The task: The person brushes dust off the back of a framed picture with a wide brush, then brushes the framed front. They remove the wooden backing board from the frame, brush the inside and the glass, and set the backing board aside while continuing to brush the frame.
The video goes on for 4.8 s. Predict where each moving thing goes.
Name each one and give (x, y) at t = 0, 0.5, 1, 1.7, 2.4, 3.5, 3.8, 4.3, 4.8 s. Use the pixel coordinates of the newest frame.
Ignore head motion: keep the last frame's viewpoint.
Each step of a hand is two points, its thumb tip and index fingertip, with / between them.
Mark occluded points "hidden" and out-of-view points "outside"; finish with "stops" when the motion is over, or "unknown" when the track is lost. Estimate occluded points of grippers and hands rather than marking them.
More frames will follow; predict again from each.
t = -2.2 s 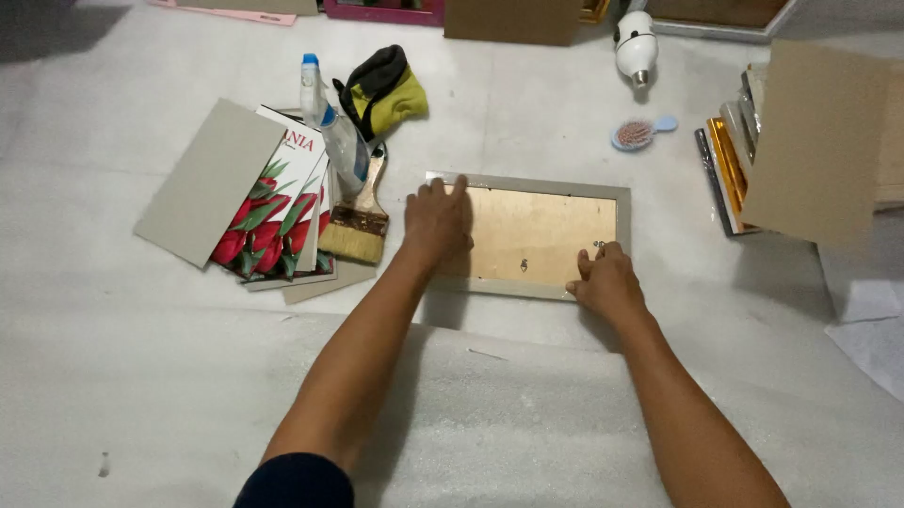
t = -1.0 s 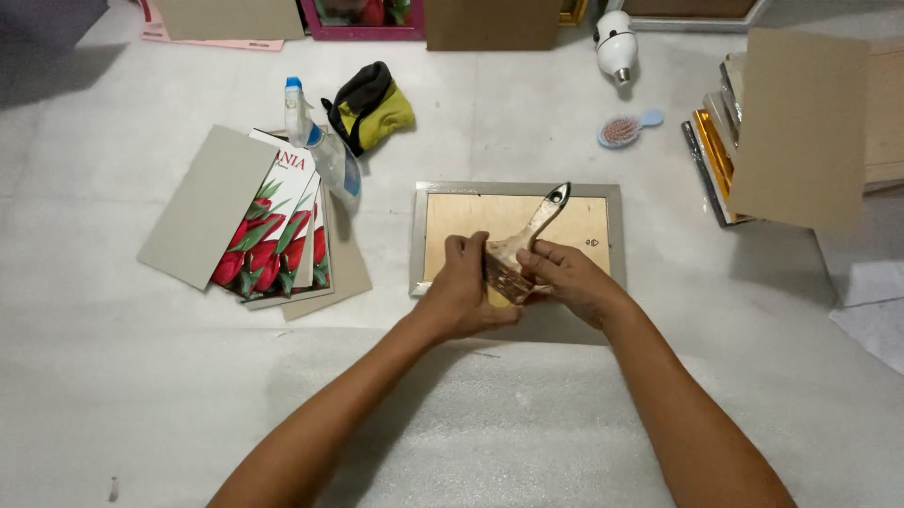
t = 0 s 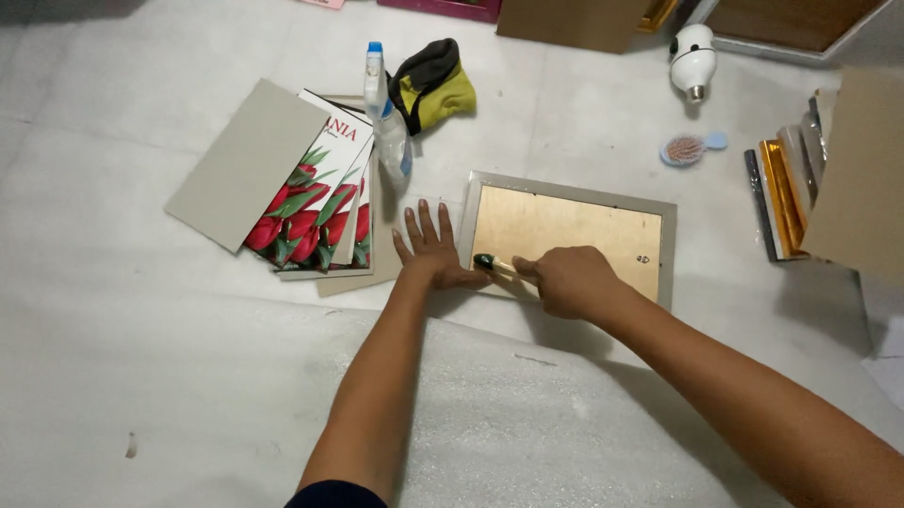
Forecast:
wide paintbrush with green-tipped handle: (520, 278) (516, 242) (639, 273) (531, 209) (690, 267) outside (842, 183) (697, 228) (719, 201)
left hand: (494, 278)/(441, 206) (497, 274)/(444, 206) (496, 268)/(445, 205) (499, 267)/(445, 200) (503, 250)/(450, 193) (686, 408)/(656, 283) outside/(677, 409) (600, 266)/(587, 212) (500, 191)/(468, 168)
right hand: (548, 291)/(522, 274) (514, 246)/(526, 221) (634, 278)/(636, 267) (530, 211)/(530, 213) (681, 256)/(685, 243) (889, 251)/(876, 242) (780, 158)/(783, 174) (682, 228)/(678, 214) (700, 228)/(699, 225)

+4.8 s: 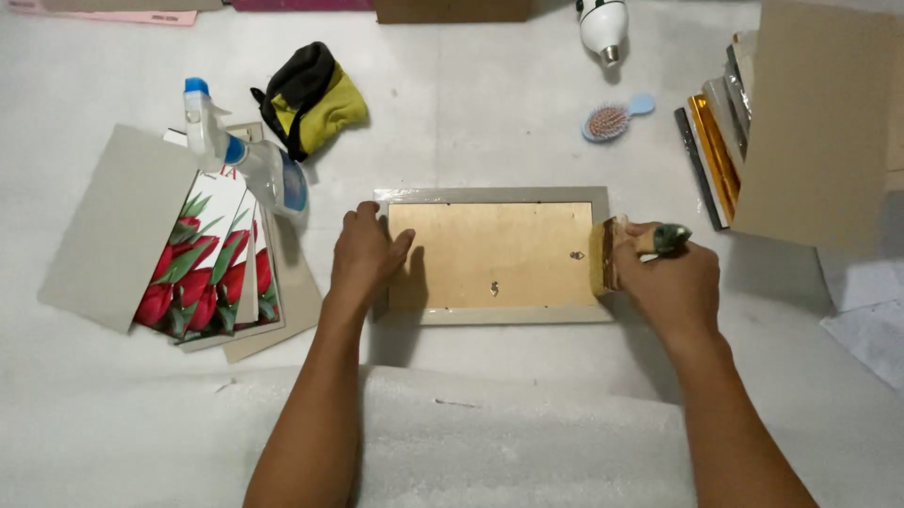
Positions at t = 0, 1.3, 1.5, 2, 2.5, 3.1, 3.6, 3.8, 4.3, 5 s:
beige picture frame with gold trim and tulip print: (492, 254) (492, 254) (492, 254) (492, 254) (492, 254) (492, 254) (492, 254) (492, 254) (497, 259) (506, 243)
wide paintbrush with green-tipped handle: (626, 250) (627, 366) (654, 382) stops
left hand: (410, 234)/(374, 210) (395, 267)/(378, 281) (398, 266)/(369, 258) (433, 259)/(430, 219) (442, 263)/(438, 212) (455, 261)/(450, 204) (423, 247)/(395, 203) (408, 259)/(376, 248) (393, 254)/(378, 250) (387, 228)/(370, 216)
right hand: (626, 253)/(626, 245) (673, 304)/(694, 258) (660, 307)/(698, 240) (575, 310)/(569, 274) (555, 319)/(564, 303) (559, 315)/(568, 311) (589, 274)/(608, 261) (585, 280)/(617, 263) (594, 282)/(604, 272) (613, 263)/(621, 251)

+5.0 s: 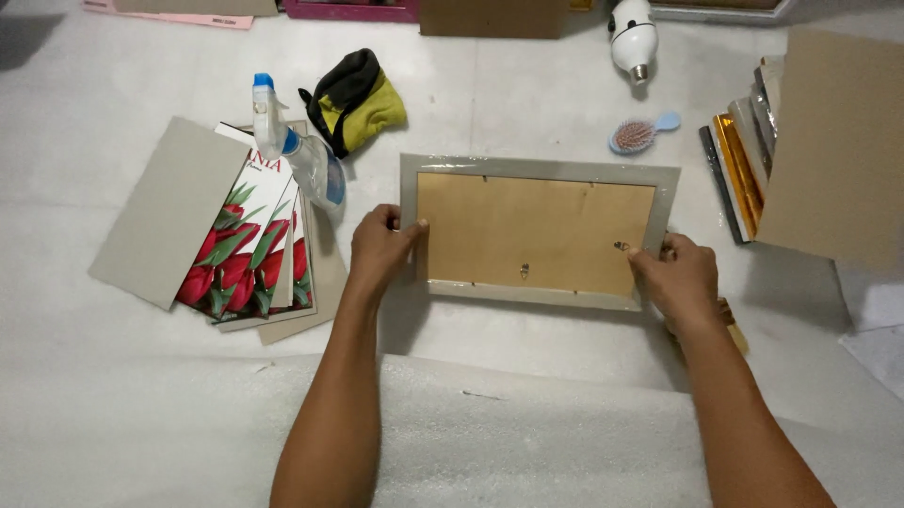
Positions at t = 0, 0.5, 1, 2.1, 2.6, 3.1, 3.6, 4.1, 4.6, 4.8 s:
beige picture frame with gold trim and tulip print: (534, 231) (547, 195) (544, 207) (456, 158) (475, 160) (505, 179) (525, 212) (509, 213) (546, 243) (522, 231)
wide paintbrush with green-tipped handle: (729, 319) (729, 319) (729, 319) (690, 284) (679, 225) (669, 227) (578, 260) (685, 239) (650, 196) (745, 197)
left hand: (421, 216)/(405, 205) (407, 195)/(400, 178) (363, 210)/(377, 170) (372, 203)/(371, 200) (402, 215)/(399, 195) (403, 226)/(407, 218) (437, 243)/(446, 221) (403, 231)/(404, 229) (426, 253)/(432, 248) (402, 243)/(406, 240)
right hand: (637, 255)/(645, 245) (697, 243)/(694, 212) (718, 214)/(709, 203) (684, 292)/(698, 283) (728, 217)/(723, 208) (684, 227)/(686, 226) (610, 261)/(601, 241) (686, 234)/(685, 230) (655, 201)/(643, 194) (736, 203)/(731, 204)

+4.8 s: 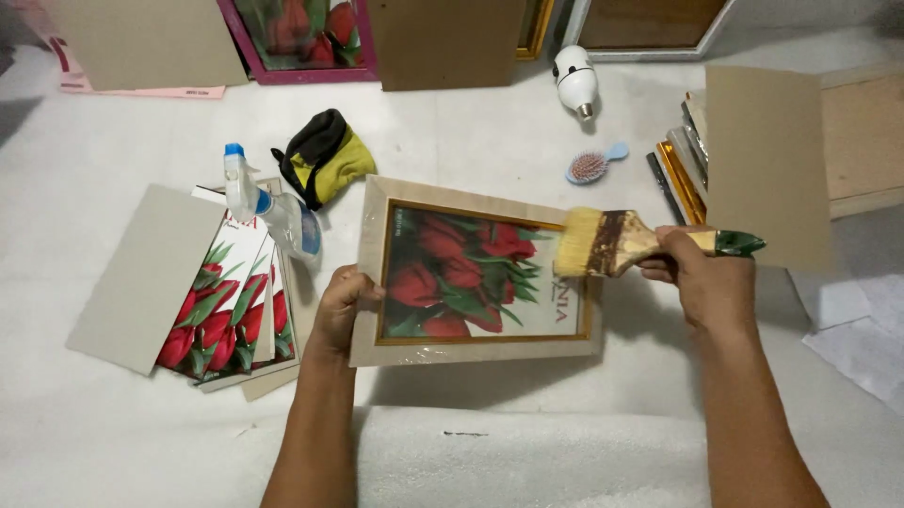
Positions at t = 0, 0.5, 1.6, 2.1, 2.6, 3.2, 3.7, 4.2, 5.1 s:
beige picture frame with gold trim and tulip print: (480, 274) (510, 293) (454, 233) (459, 229) (456, 239) (471, 231) (452, 200) (449, 227) (493, 238)
wide paintbrush with green-tipped handle: (636, 243) (538, 257) (602, 229) (551, 246) (422, 215) (572, 160) (482, 231) (649, 299) (607, 335)
left hand: (371, 293)/(374, 289) (414, 302)/(425, 294) (365, 264)/(364, 264) (356, 263)/(363, 260) (372, 269)/(378, 264) (384, 266)/(385, 261) (349, 247)/(361, 243) (354, 255)/(352, 255) (358, 258)/(383, 242)
right hand: (667, 235)/(665, 235) (565, 258)/(566, 238) (622, 213)/(625, 213) (588, 225)/(593, 225) (461, 192)/(466, 186) (603, 145)/(613, 154) (524, 210)/(532, 213) (658, 277)/(665, 290) (647, 227)/(620, 244)

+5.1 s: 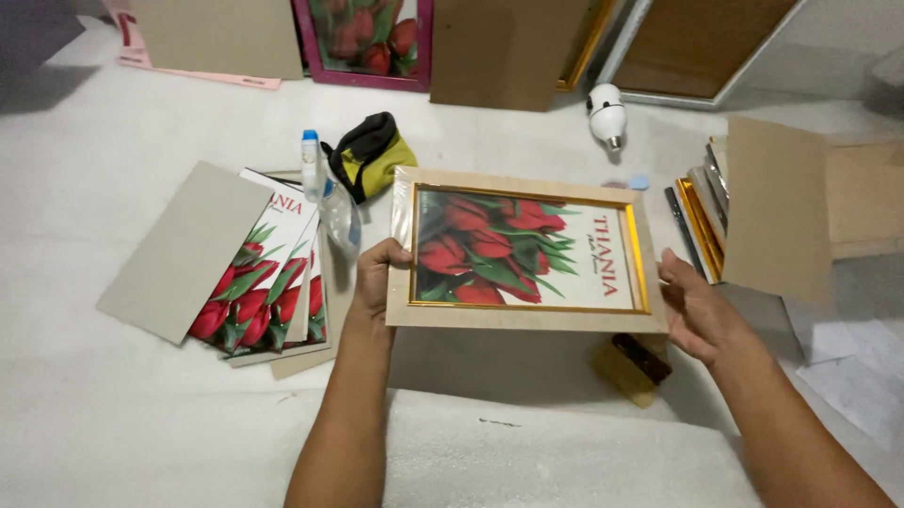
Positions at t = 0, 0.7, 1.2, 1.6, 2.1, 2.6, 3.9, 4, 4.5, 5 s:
beige picture frame with gold trim and tulip print: (525, 253) (557, 169) (540, 173) (519, 93) (190, 122) (102, 174) (137, 183) (126, 187) (74, 180) (62, 151)
stack of tulip prints and cardboard sheets: (229, 264) (229, 264) (229, 264) (229, 264) (229, 264) (229, 264) (284, 224) (281, 223) (282, 215) (274, 197)
left hand: (394, 258)/(419, 246) (412, 260)/(431, 238) (452, 268)/(466, 245) (413, 262)/(418, 232) (204, 281)/(186, 238) (187, 304)/(158, 290) (207, 309)/(182, 295) (202, 313)/(177, 298) (167, 315)/(137, 301) (153, 307)/(119, 288)
right hand: (671, 257)/(642, 271) (718, 248)/(621, 186) (573, 234)/(568, 217) (568, 207)/(559, 191) (360, 259)/(366, 265) (318, 280)/(368, 268) (290, 254)/(296, 248) (289, 252)/(297, 241) (305, 246)/(313, 230) (282, 250)/(278, 234)

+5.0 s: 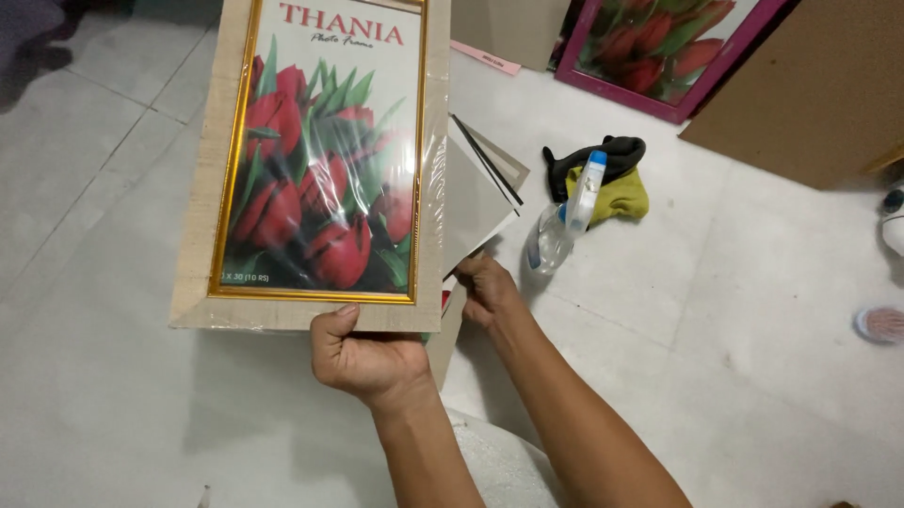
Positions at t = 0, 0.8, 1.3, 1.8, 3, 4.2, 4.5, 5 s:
beige picture frame with gold trim and tulip print: (328, 134) (241, 187) (399, 182) (383, 178) (395, 214) (434, 247) (438, 256) (436, 256)
stack of tulip prints and cardboard sheets: (469, 212) (582, 78) (831, 247) (765, 268) (780, 288) stops
left hand: (352, 315)/(323, 278) (309, 362)/(287, 330) (399, 303)/(392, 301) (389, 300)/(373, 273) (444, 292)/(431, 279) (503, 346)/(477, 289) (444, 291)/(424, 252) (464, 288)/(429, 269)
right hand: (452, 263)/(450, 243) (669, 80)/(662, 73) outside/(856, 281) (844, 307)/(829, 307) (360, 313)/(397, 249) (508, 311)/(509, 320) (508, 341)/(510, 347) (524, 324)/(539, 317)

